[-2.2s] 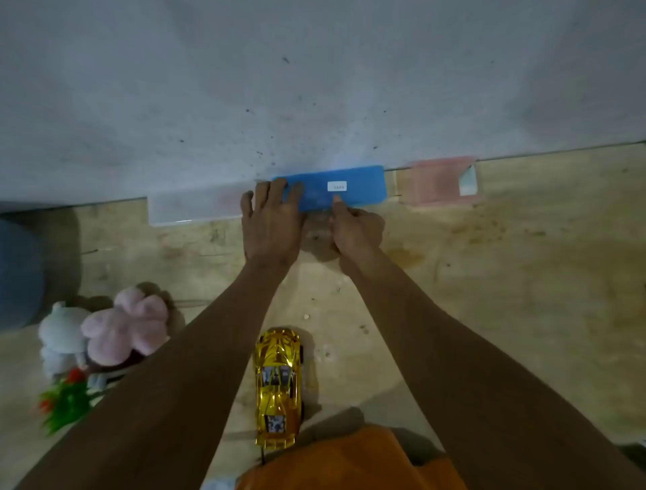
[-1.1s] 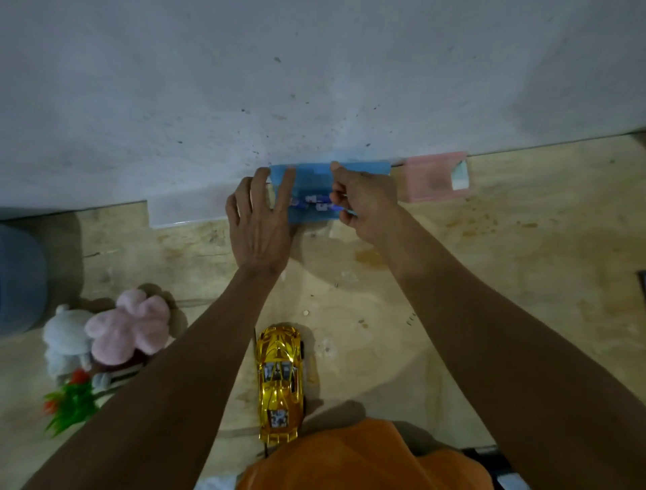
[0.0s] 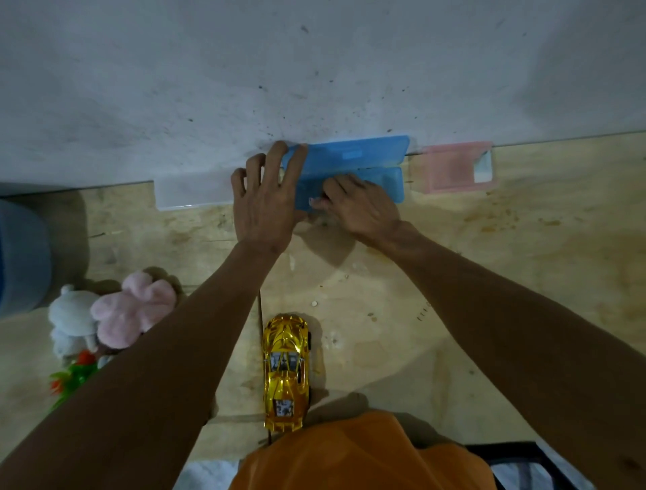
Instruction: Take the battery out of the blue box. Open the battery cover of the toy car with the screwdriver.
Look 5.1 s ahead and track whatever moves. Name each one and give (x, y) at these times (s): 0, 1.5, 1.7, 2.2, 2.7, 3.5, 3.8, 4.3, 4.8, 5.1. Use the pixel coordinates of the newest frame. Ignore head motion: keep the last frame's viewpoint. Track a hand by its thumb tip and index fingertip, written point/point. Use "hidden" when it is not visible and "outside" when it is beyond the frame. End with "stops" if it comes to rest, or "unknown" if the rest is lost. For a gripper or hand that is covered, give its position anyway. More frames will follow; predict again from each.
blue plastic box: (345, 172) (348, 184) (345, 188) (346, 174) stops
clear plastic box: (200, 190) (200, 190) (200, 190) (200, 190) (200, 190) (178, 193) (187, 189) (188, 191) (204, 192) (212, 191)
left hand: (300, 208)/(294, 148) (302, 212)/(297, 157) (301, 216)/(301, 178) (312, 200)/(303, 176) (312, 209)/(315, 167) (180, 211)/(172, 177) (184, 210)/(176, 177) (176, 210)/(159, 171) (174, 227)/(148, 167) (185, 231)/(151, 163)
right hand: (317, 200)/(336, 198) (380, 187)/(392, 155) (377, 207)/(383, 187) (372, 188)/(382, 174) (380, 203)/(385, 170) (210, 198)/(204, 216) (209, 195)/(203, 209) (191, 173)/(195, 195) (207, 201)/(206, 195) (215, 204)/(221, 202)

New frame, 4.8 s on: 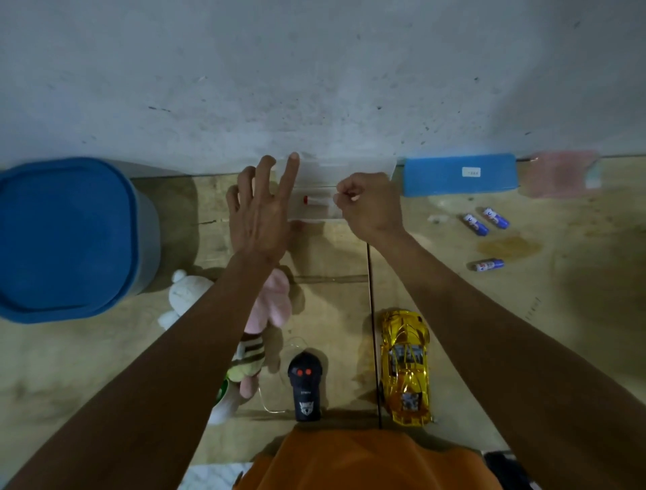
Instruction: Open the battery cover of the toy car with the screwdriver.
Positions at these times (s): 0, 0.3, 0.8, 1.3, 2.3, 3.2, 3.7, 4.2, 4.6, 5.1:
gold toy car: (406, 367) (406, 367) (406, 367) (406, 367) (436, 383) (460, 474) (517, 486) outside outside outside
red and clear screwdriver: (327, 201) (323, 204) (363, 181) (487, 268) (600, 382) outside outside outside outside outside
left hand: (292, 220)/(286, 158) (304, 224)/(290, 154) (290, 222)/(280, 153) (368, 262)/(342, 211) (460, 404)/(450, 366) outside/(468, 426) outside/(546, 435) outside/(531, 449) outside/(541, 468) outside/(547, 482)
right hand: (337, 194)/(335, 189) (338, 198)/(339, 197) (368, 185)/(366, 175) (474, 261)/(476, 237) (596, 374)/(585, 348) outside/(598, 469) outside outside outside outside

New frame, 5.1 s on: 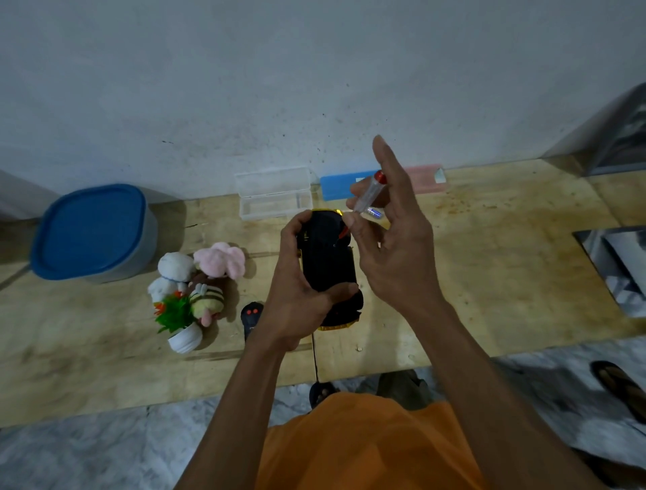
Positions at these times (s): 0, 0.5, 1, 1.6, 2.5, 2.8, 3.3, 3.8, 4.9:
gold toy car: (330, 269) (327, 269) (329, 267) (328, 272) (330, 282) (322, 286) (315, 293) (316, 293) (351, 263)
red and clear screwdriver: (359, 208) (356, 207) (352, 199) (352, 207) (370, 201) (346, 258) (339, 269) (349, 265) (400, 262)
left hand: (357, 290)/(320, 216) (354, 291)/(316, 218) (354, 291)/(321, 217) (354, 296)/(319, 221) (356, 306)/(320, 228) (345, 308)/(312, 232) (341, 314)/(305, 240) (337, 315)/(306, 245) (369, 279)/(334, 232)
right hand: (355, 210)/(385, 145) (351, 211)/(365, 158) (350, 202)/(367, 146) (347, 207)/(363, 158) (365, 200)/(378, 148) (326, 263)/(315, 255) (316, 273)/(306, 259) (327, 274)/(327, 268) (389, 269)/(397, 268)

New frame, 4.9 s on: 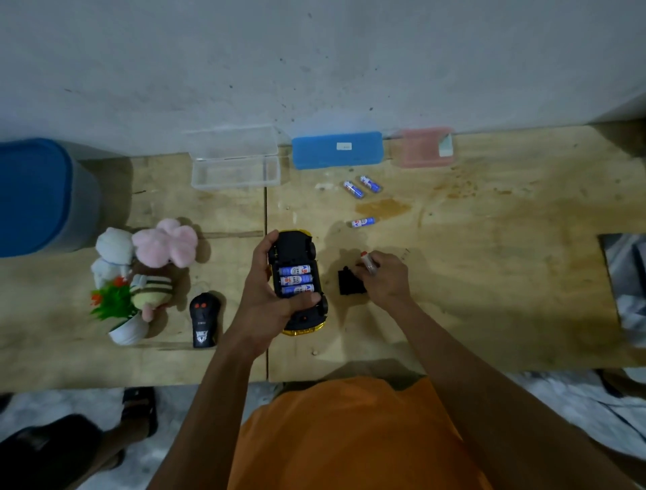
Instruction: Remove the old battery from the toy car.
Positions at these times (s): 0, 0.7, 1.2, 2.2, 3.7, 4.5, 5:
gold toy car: (297, 282) (290, 300) (269, 310) (269, 316) (270, 323) (257, 312) (256, 311)
red and clear screwdriver: (370, 264) (380, 280) (376, 294) stops
blue AA battery: (295, 271) (282, 296) (248, 321) (230, 338) hidden hidden hidden
blue AA battery: (296, 280) (283, 306) (249, 332) (232, 347) (256, 348) hidden hidden
blue AA battery: (297, 289) (284, 316) (250, 345) (236, 358) (241, 371) (226, 363) (223, 357)
left hand: (317, 303)/(283, 237) (302, 332)/(272, 260) (266, 367)/(235, 280) (257, 388)/(229, 290) (254, 412)/(225, 302) (248, 398)/(208, 291) (245, 393)/(205, 289)
right hand: (357, 269)/(365, 272) (374, 282)/(383, 279) (272, 322)/(266, 312) (227, 340)/(233, 325) (250, 319)/(238, 318) (251, 360)/(242, 359) (252, 349)/(243, 349)

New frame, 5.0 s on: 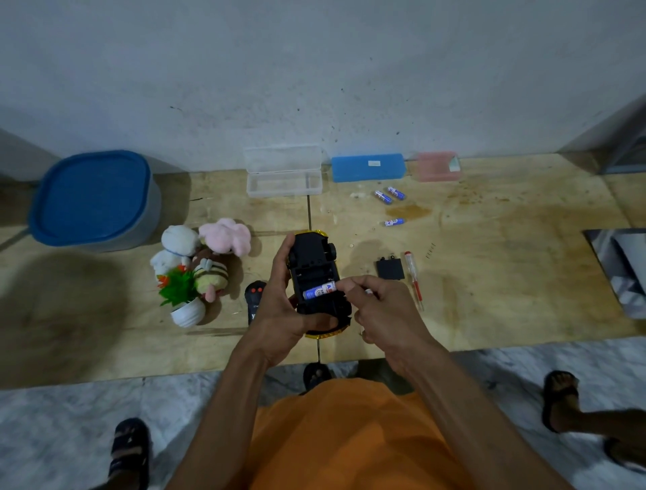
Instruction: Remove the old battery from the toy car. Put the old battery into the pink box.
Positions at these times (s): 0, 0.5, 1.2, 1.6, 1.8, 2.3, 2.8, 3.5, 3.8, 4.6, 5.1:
gold toy car: (318, 283) (322, 287) (334, 284) (349, 272) (345, 274) (338, 270) (314, 266) stops
left hand: (335, 327)/(301, 239) (337, 331)/(309, 242) (353, 310)/(331, 241) (368, 292)/(350, 236) (372, 295)/(342, 236) (361, 294)/(331, 232) (393, 221)/(368, 191) (434, 174)/(431, 155) (431, 176)/(425, 160) (426, 171)/(425, 150) (432, 176)/(428, 133)
right hand: (346, 281)/(335, 284) (329, 276)/(326, 278) (405, 234)/(413, 263) (413, 221)/(428, 247) (410, 218)/(418, 245) (423, 244)/(414, 263) (468, 198)/(467, 203) (445, 169)/(448, 178) (443, 173)/(447, 180) (450, 164)/(454, 164) (461, 148)/(465, 147)

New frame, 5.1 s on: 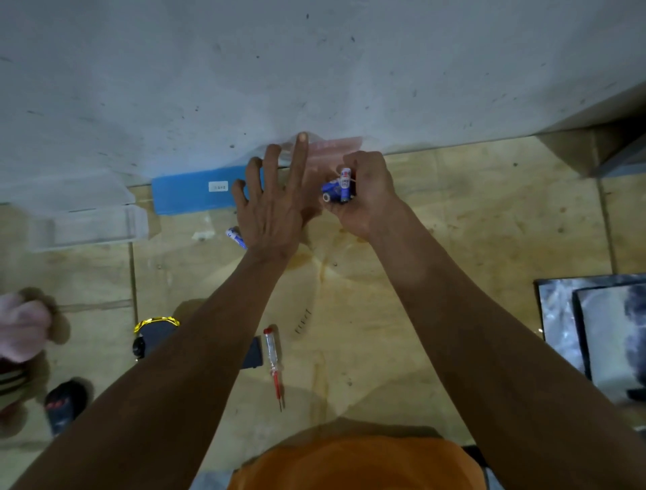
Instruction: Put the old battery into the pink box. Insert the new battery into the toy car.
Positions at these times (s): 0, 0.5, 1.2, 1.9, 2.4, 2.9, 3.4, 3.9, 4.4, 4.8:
gold toy car: (154, 335) (154, 335) (154, 335) (154, 335) (198, 342) (205, 336) (201, 341) (206, 350) (138, 388) (88, 428)
blue AA battery: (236, 237) (236, 237) (236, 237) hidden hidden hidden (226, 250) (225, 278) (86, 429) (31, 465)
left hand: (313, 203)/(291, 140) (312, 194)/(290, 140) (321, 203)/(307, 183) (288, 215)/(293, 179) (190, 358)/(138, 324) (193, 368)/(142, 328) (201, 365)/(153, 327) (218, 372)/(159, 329) outside/(40, 403) outside
right hand: (341, 172)/(343, 174) (364, 174)/(355, 169) (341, 198)/(346, 183) (343, 210)/(340, 188) (222, 267)/(238, 225) (217, 268)/(234, 261) (225, 258)/(225, 241) (220, 283)/(225, 268) (56, 452)/(76, 456) outside

